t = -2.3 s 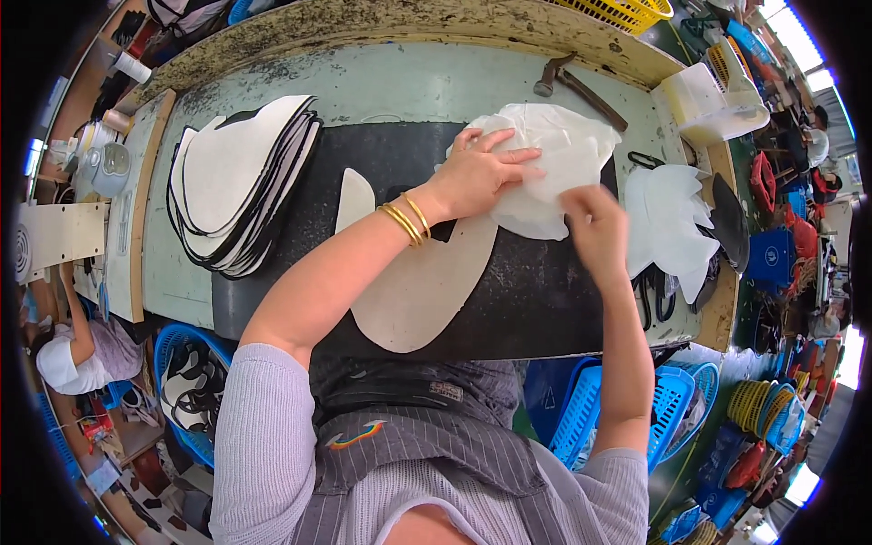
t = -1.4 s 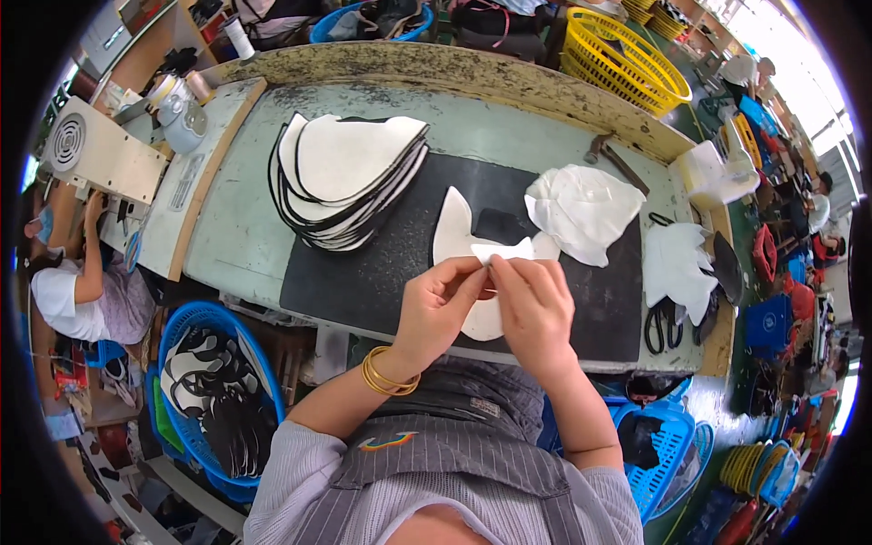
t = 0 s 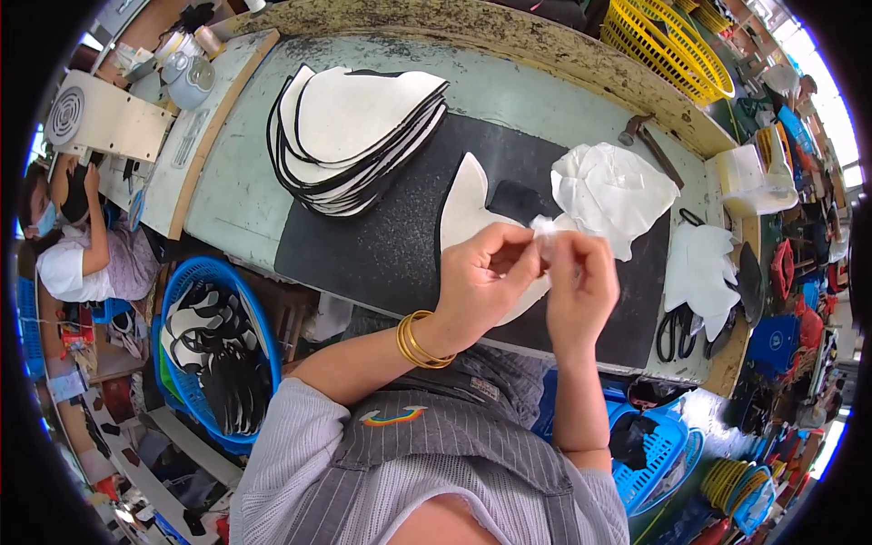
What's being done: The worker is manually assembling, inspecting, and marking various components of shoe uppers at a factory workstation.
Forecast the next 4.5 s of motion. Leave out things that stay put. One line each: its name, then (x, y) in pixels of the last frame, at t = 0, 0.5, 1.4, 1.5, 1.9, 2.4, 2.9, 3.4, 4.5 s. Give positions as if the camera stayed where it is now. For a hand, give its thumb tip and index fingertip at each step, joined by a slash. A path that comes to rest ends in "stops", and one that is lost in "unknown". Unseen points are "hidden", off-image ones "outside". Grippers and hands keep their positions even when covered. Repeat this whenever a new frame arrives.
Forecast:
pile of glossy white adhesive sheets: (612, 195) (612, 195) (612, 195) (612, 195) (612, 195) (612, 195) (612, 195) (612, 195) (627, 142)
thin white adhesive fabric piece: (544, 234) (460, 241) (501, 289) (507, 297) (479, 260) (495, 290) (497, 302) (501, 300) (474, 305)
pile of white toe stiffeners: (700, 275) (700, 275) (700, 275) (700, 275) (700, 275) (700, 275) (700, 275) (700, 275) (714, 235)
left hand: (533, 251)/(535, 239) (441, 236)/(444, 238) (476, 291)/(480, 272) (485, 307)/(494, 283) (466, 278)/(471, 247) (467, 272)/(470, 264) (467, 309)/(479, 262) (453, 361)/(485, 298) (567, 135)/(601, 120)
right hand: (554, 248)/(560, 239) (660, 229)/(669, 226) (529, 301)/(527, 285) (529, 301)/(530, 275) (530, 312)/(520, 280) (517, 297)/(529, 284) (508, 305)/(529, 279) (495, 390)/(493, 377) (719, 263)/(729, 252)

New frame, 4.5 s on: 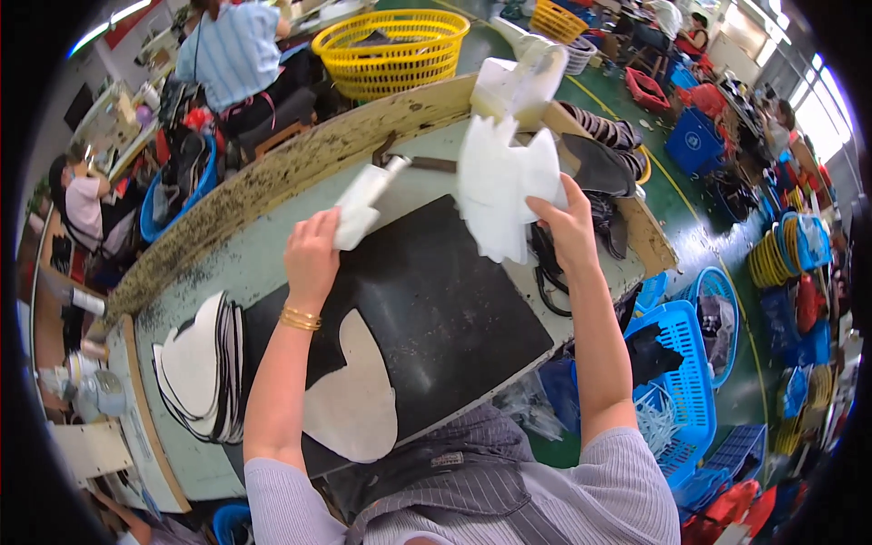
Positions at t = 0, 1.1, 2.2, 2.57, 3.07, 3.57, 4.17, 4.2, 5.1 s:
pile of glossy white adhesive sheets: (365, 202) (325, 229) stops
pile of white toe stiffeners: (504, 184) (422, 195) (417, 203) stops
loose shiny dark lining pieces: (597, 166) (527, 206) (488, 302) stops
bundle of shiny black lining pieces: (599, 129) (599, 129) (591, 211) (460, 384) (395, 517) (402, 460) (411, 423) (413, 423) (620, 343)
white rubber band: hidden hidden (571, 221) (470, 340) (418, 470) (443, 477) (407, 471) (413, 450) (465, 469)
left hand: (327, 242)/(335, 206) (429, 230)/(433, 197) (586, 273)/(572, 171) (469, 465)/(423, 357) (383, 540)/(373, 487) (373, 501)/(378, 469) (410, 473)/(388, 417) (405, 469)/(385, 412) (470, 460)/(460, 455)
right hand: (531, 199)/(537, 175) (550, 271)/(541, 247) (602, 265)/(609, 259) (520, 376)/(533, 356) (474, 491)/(498, 499) (518, 471)/(543, 480) (485, 520)/(464, 515) (499, 507)/(475, 501) (659, 327)/(660, 304)

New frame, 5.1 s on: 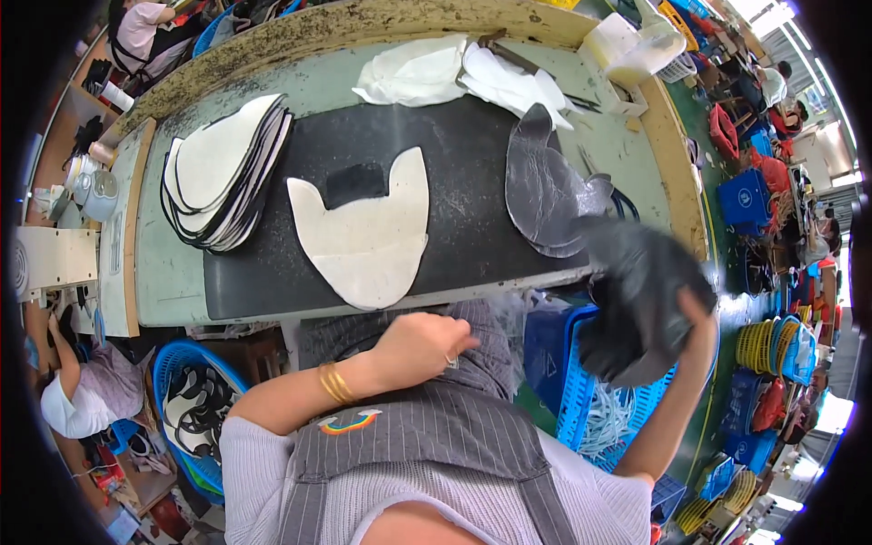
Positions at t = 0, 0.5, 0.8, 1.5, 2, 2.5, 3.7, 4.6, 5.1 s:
white half-moon toe stiffener: hidden hidden hidden (504, 72) (522, 52) (339, 260) (365, 287) stops
bundle of shiny black lining pieces: (638, 300) (565, 187) (582, 184) (572, 187) stops
white rubber band: (451, 361) (439, 320) stops
left hand: (469, 347)/(459, 339) (538, 197)/(506, 161) (568, 215)/(556, 167) (482, 118)/(483, 96) (383, 135)/(371, 96) (331, 256)/(337, 245) (247, 253)/(246, 195) (363, 243)/(360, 206) (441, 269)/(437, 219)
right hand: (681, 297)/(686, 280) (573, 253)/(567, 223) (588, 262)/(596, 218) (531, 87)/(528, 87) (578, 86)/(575, 77) (425, 262)/(400, 257) (435, 118)/(423, 90) (537, 132)/(524, 118) (613, 201)/(611, 204)

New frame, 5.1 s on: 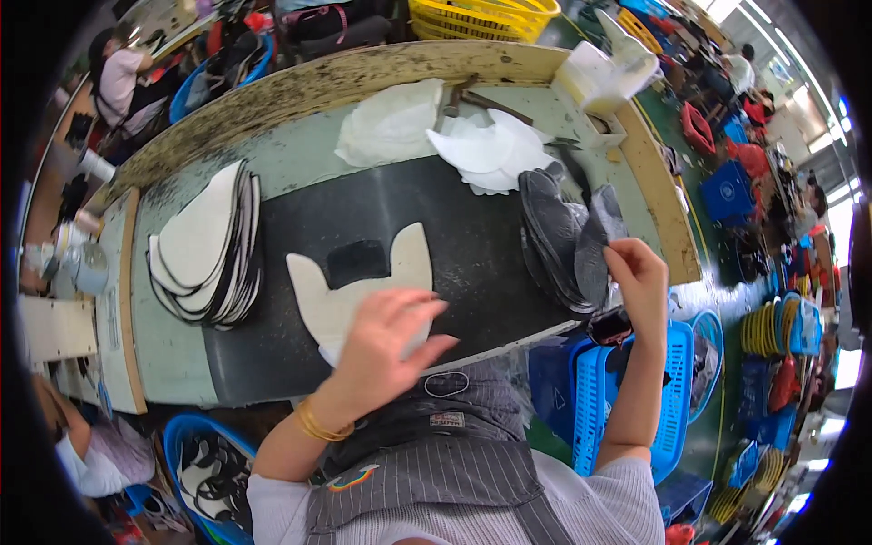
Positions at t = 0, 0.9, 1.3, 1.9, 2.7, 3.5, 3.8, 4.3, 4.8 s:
black fabric lining piece: (597, 245) (293, 317) (285, 306) (309, 345) (404, 339) (391, 345) (384, 321) (379, 321) (379, 305)
left hand: (448, 349)/(439, 302) (330, 338)/(355, 327) (338, 336)/(359, 324) (384, 350)/(374, 328) (386, 346)/(385, 328) (338, 325)/(343, 313) (328, 308)/(318, 292) (328, 308)/(310, 284) (410, 370)/(389, 330)
right hand: (610, 251)/(607, 253) (374, 343)/(329, 317) (366, 339)/(324, 328) (366, 330)/(366, 322) (557, 399)/(571, 375) (441, 320)/(430, 308) (422, 298)/(423, 283) (414, 292)/(424, 286) (418, 277)/(428, 267)

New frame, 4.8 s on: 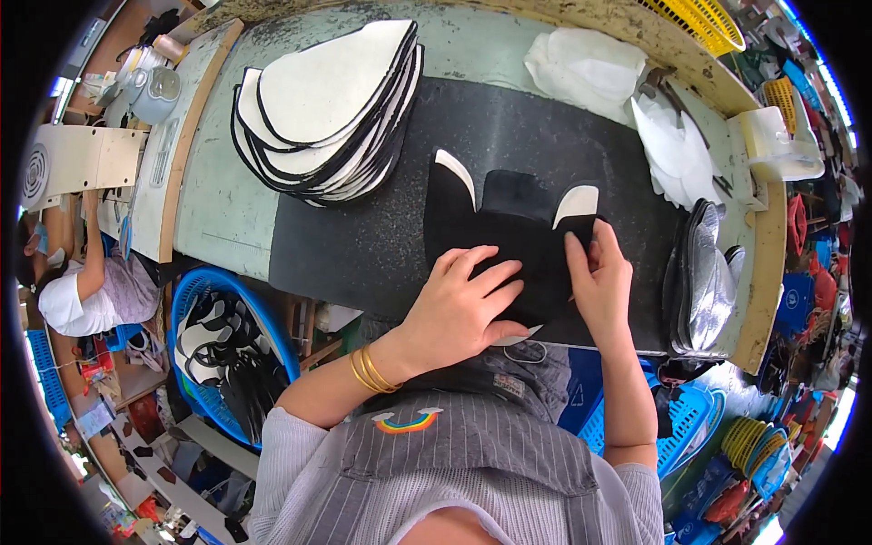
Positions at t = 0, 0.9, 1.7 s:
left hand: (522, 335)/(517, 284) (445, 305)/(470, 282) (464, 268)/(476, 204)
right hand: (567, 242)/(576, 235) (560, 321)/(536, 290) (501, 417)/(464, 377)

